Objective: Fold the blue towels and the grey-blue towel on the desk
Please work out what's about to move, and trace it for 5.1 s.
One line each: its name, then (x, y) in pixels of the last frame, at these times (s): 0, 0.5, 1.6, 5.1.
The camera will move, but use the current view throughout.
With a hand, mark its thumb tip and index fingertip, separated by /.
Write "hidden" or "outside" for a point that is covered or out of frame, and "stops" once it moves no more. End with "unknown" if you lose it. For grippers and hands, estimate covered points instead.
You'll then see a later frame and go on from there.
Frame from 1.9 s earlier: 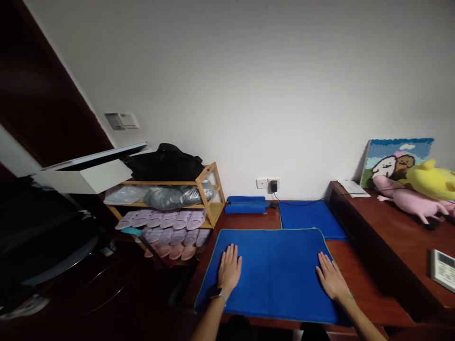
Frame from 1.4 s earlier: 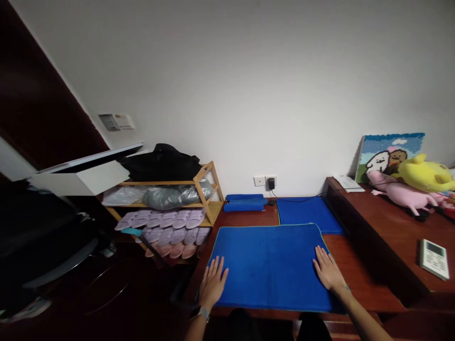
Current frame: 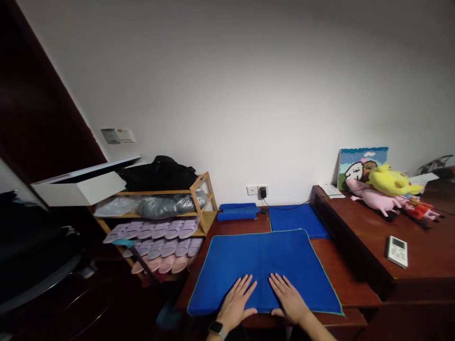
blue towel with green trim: (262, 269) (262, 269) (262, 269) (228, 272)
left hand: (254, 311)/(258, 282) (202, 309)/(215, 284) (228, 243)/(226, 237) unknown
right hand: (274, 316)/(268, 279) (332, 307)/(323, 282) (304, 234)/(302, 231) (220, 227)/(219, 227)

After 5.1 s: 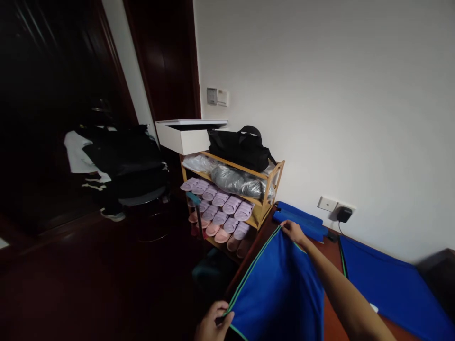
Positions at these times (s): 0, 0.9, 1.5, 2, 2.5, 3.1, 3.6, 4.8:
blue towel with green trim: (279, 289) outside outside outside (299, 302) (292, 307) (293, 300) (293, 300)

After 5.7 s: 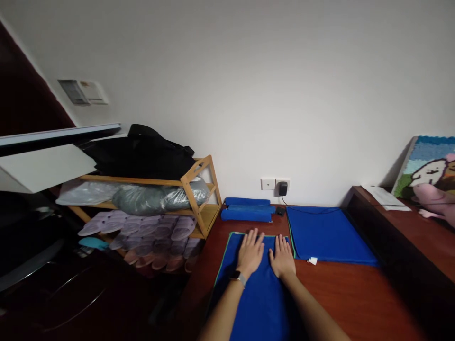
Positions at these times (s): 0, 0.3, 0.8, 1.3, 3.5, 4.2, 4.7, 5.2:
blue towel with green trim: (259, 289) (259, 289) (259, 289) (259, 289) (259, 289) (259, 289) (253, 279) (252, 266)
left hand: (261, 244)/(262, 233) (262, 247)/(261, 236) (253, 251)/(253, 238) (235, 280)/(233, 263) unknown
right hand: (271, 249)/(278, 237) (271, 249)/(277, 237) (271, 254)/(277, 241) (272, 275)/(277, 259) (270, 244)/(277, 234) (270, 244)/(279, 233) (280, 240)/(277, 234) (285, 216)/(280, 216)

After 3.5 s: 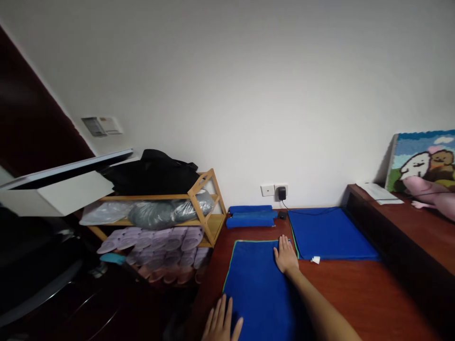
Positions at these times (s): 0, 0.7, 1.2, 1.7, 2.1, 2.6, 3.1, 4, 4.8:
blue towel with green trim: (261, 288) (261, 288) (260, 281) (255, 271) (249, 239) (258, 294) (254, 297) stops
right hand: (274, 246)/(281, 236) (274, 247)/(282, 236) (283, 241)/(280, 237) (284, 217)/(280, 218) (299, 229)/(292, 225) outside (285, 277)/(281, 264) (274, 252)/(280, 240) (273, 256)/(278, 243)

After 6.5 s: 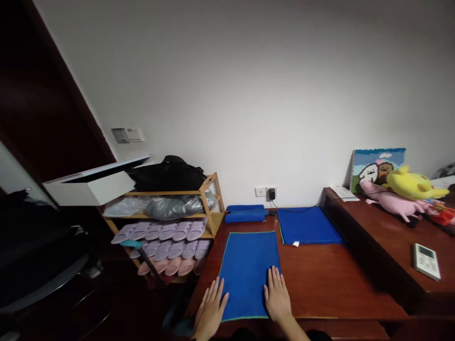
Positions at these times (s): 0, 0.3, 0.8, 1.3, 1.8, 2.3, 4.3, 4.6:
blue towel with green trim: (250, 273) (250, 273) (250, 273) (250, 273) (250, 273) (250, 273) (244, 254) (264, 272)
blue towel with white tag: (307, 225) (307, 225) (307, 225) (307, 225) (305, 223) (312, 237) (383, 266) (383, 266)
left hand: (226, 295)/(223, 279) (219, 294)/(218, 278) (222, 288)/(223, 274) (234, 247)/(232, 239) (236, 241)/(236, 234) (278, 266)/(283, 256) (216, 299)/(224, 286) (193, 277)/(201, 263)
right hand: (265, 285)/(269, 270) (261, 290)/(266, 274) (261, 311)/(262, 291) (255, 246)/(260, 238) (292, 237)/(293, 229) (291, 258)/(291, 247) (270, 218)/(272, 220) (311, 219)/(306, 215)

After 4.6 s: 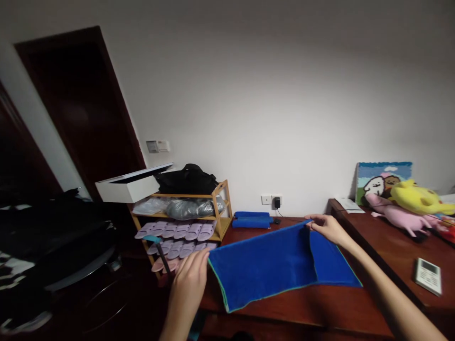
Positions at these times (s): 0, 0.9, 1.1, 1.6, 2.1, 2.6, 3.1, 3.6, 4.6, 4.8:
blue towel with green trim: (263, 266) (311, 235) (308, 214) (310, 255) (310, 254) (312, 252) (315, 236) stops
rolled blue towel: (251, 224) (251, 224) (251, 224) (251, 224) (251, 224) (251, 224) (251, 224) (249, 223) (270, 286) (273, 291)
left hand: (206, 259)/(212, 250) (268, 211)/(270, 213) (270, 208)/(272, 209) (275, 279)/(282, 279) (269, 276)/(274, 275) (225, 263)/(225, 255) (227, 263)/(227, 254) (225, 264)/(226, 255) (276, 303)/(278, 292) (291, 323)/(291, 309)
right hand: (307, 222)/(304, 219) (356, 215)/(352, 216) (355, 210)/(351, 209) (362, 283)/(356, 279) (330, 264)/(328, 260) (292, 253)/(294, 244) (300, 237)/(301, 231) (265, 229)/(264, 220) (293, 297)/(292, 294) (302, 306)/(294, 297)

